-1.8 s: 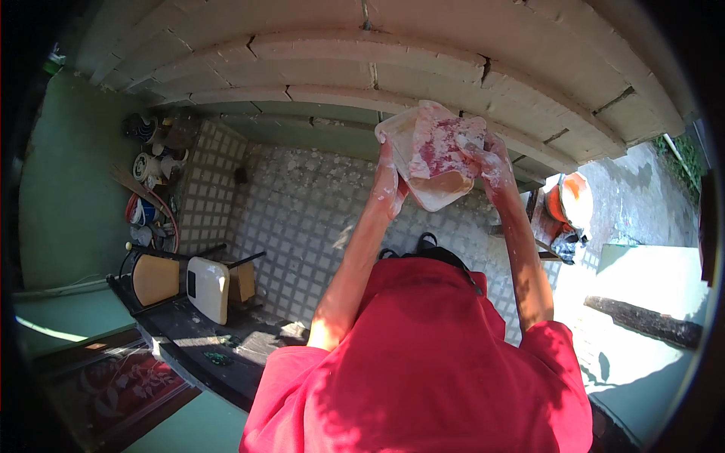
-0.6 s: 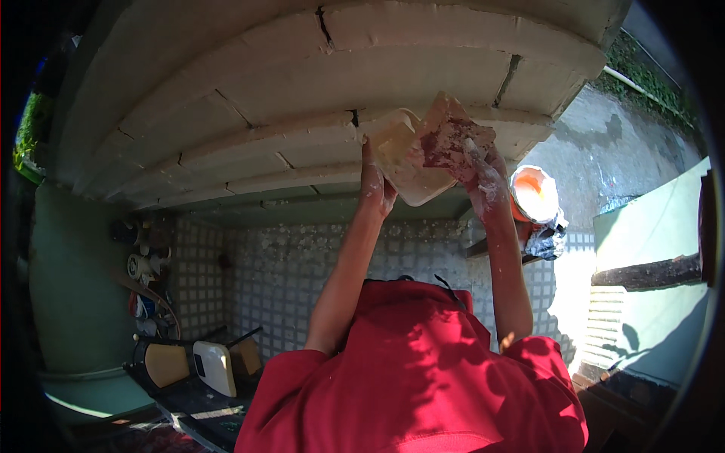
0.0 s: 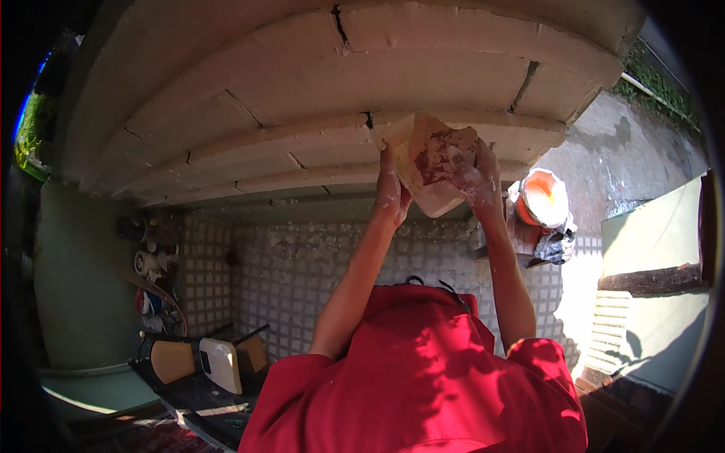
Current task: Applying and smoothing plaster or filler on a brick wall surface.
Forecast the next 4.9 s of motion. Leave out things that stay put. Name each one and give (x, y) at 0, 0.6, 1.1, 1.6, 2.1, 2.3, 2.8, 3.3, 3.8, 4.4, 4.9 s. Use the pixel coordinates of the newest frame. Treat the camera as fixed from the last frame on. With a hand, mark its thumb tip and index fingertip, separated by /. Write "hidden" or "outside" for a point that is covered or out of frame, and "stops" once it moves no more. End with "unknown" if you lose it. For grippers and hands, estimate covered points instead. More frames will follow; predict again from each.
white plastic plaster tub: (426, 170) (405, 174) (412, 177) (456, 166) (516, 148) (512, 147) (456, 186) (452, 193) (447, 197) (442, 202) (439, 206)
plaster-covered red scraper: (443, 152) (442, 158) (467, 164) (527, 144) (602, 80) (623, 37) hidden outside outside outside outside
left hand: (380, 141)/(405, 140) (357, 152)/(386, 150) (367, 149)/(396, 153) (413, 129)/(441, 135) (478, 112)/(495, 114) (478, 114)/(489, 117) (423, 164)/(436, 161) (418, 170)/(433, 168) (414, 179)/(428, 174) unknown
right hand: (454, 153)/(450, 145) (460, 166)/(453, 150) (487, 189)/(479, 167) (542, 178)/(546, 146) (617, 111)/(616, 83) (632, 64)/(630, 43) (598, 2)/outside (581, 5)/outside outside outside unknown

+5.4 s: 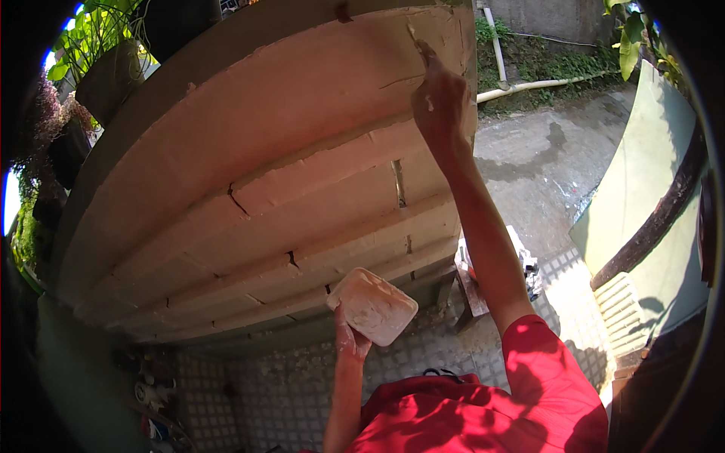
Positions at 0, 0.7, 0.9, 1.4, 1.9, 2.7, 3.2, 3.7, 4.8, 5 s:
plaster-covered red scraper: (423, 50) (445, 68) (370, 82) (389, 47) (426, 38) (339, 97) (349, 93) (337, 70) (409, 90) (417, 87)
right hand: (422, 87)/(412, 50) (432, 88)/(429, 60) (378, 117)/(365, 87) (379, 80)/(383, 63) (415, 70)/(407, 37) (367, 122)/(357, 91) (378, 119)/(366, 88) (346, 104)/(344, 91) (428, 112)/(397, 90) (439, 105)/(407, 83)

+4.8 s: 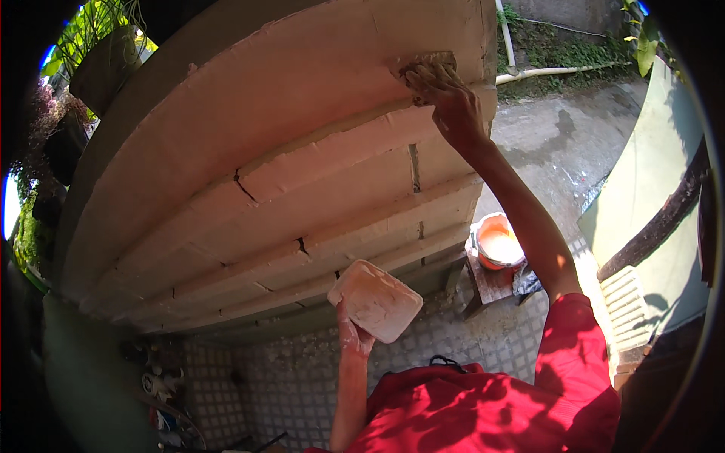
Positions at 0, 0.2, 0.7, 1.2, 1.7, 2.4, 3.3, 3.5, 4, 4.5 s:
white plastic plaster tub: hidden (376, 301) (372, 304) (367, 307) (368, 306) (374, 303) (388, 289) (387, 291) (394, 301) (403, 312)
plaster-covered red scraper: (424, 71) (433, 68) (445, 67) (393, 38) (454, 26) (394, 49) (417, 175) (413, 267) (402, 295) (402, 306)
right hand: (444, 96)/(412, 72) (456, 88)/(423, 64) (466, 95)/(445, 66) (399, 80)/(394, 45) (453, 42)/(448, 11) (407, 81)/(391, 47) (421, 181)/(413, 164) (413, 269)/(412, 253) (399, 295)/(396, 270) (407, 297)/(403, 280)

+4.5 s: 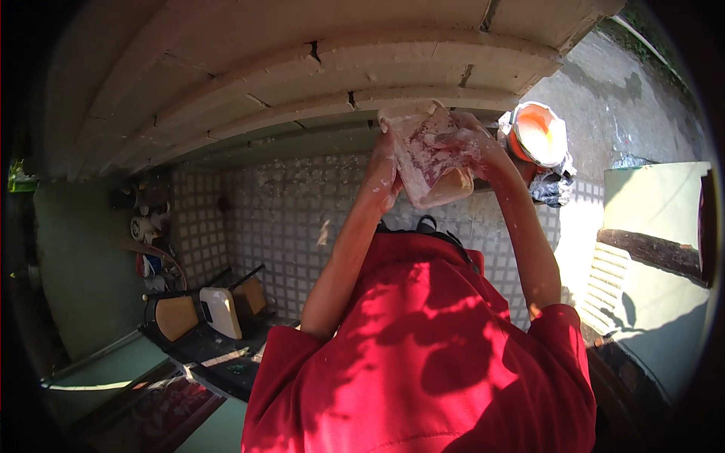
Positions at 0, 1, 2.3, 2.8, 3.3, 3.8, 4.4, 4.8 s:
white plastic plaster tub: (424, 155) (403, 129) (313, 159) (310, 163) (304, 158) (308, 154) (321, 155) (329, 160)
left hand: (383, 120)/(406, 125) (346, 105)/(382, 104) (264, 145)/(301, 137) (266, 145)/(301, 141) (259, 141)/(294, 135) (263, 139)/(296, 132) (274, 144)/(306, 134) (280, 147)/(314, 138)

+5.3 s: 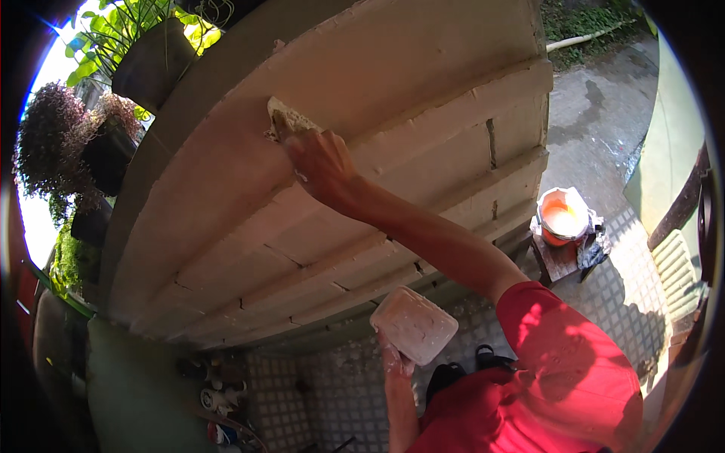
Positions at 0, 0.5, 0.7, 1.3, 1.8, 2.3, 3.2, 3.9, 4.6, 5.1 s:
white plastic plaster tub: (415, 325) (405, 322) (403, 319) (388, 325) (367, 333) (357, 338) (342, 345) (304, 359) (303, 362) (312, 352)
plaster-covered red scraper: (290, 122) (454, 31) (382, 35) (407, 40) (241, 154) (292, 119) (227, 134) (167, 212) (307, 118) (256, 136)
left hand: (373, 328)/(390, 315) (366, 321)/(387, 308) (364, 318)/(387, 306) (348, 322)/(373, 310) (329, 331)/(352, 320) unknown
right hand: (302, 152)/(291, 127) (453, 41)/(444, 22) (392, 65)/(379, 34) (404, 56)/(395, 40) (261, 175)/(244, 149) (298, 127)/(309, 129) (221, 162)/(227, 165) (171, 241)/(161, 220) (312, 136)/(329, 139) (262, 160)/(260, 145)

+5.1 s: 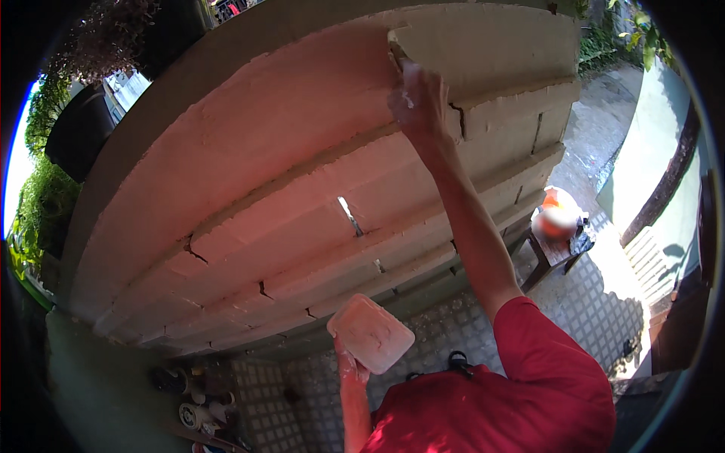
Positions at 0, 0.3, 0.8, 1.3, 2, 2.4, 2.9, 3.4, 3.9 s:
white plastic plaster tub: (370, 333) (370, 329) (370, 326) (370, 324) (362, 325) (362, 322) (355, 326) (347, 334) (344, 333)
plaster-covered red scraper: (401, 60) (350, 72) (353, 49) (388, 44) (440, 45) (315, 82) (409, 50) (279, 108) (475, 57)
left hand: (334, 329)/(349, 317) (334, 324)/(350, 313) (334, 317)/(350, 309) (333, 317)/(349, 308) (325, 320)/(341, 310) (330, 316)/(347, 307) (320, 320)/(338, 312) (309, 331)/(325, 320) (308, 327)/(327, 317)
right hand: (400, 86)/(399, 71) (372, 101)/(363, 70) (364, 86)/(354, 54) (394, 80)/(388, 45) (434, 67)/(436, 62) (347, 114)/(334, 72) (407, 79)/(407, 57) (314, 137)/(294, 99) (478, 59)/(475, 54)

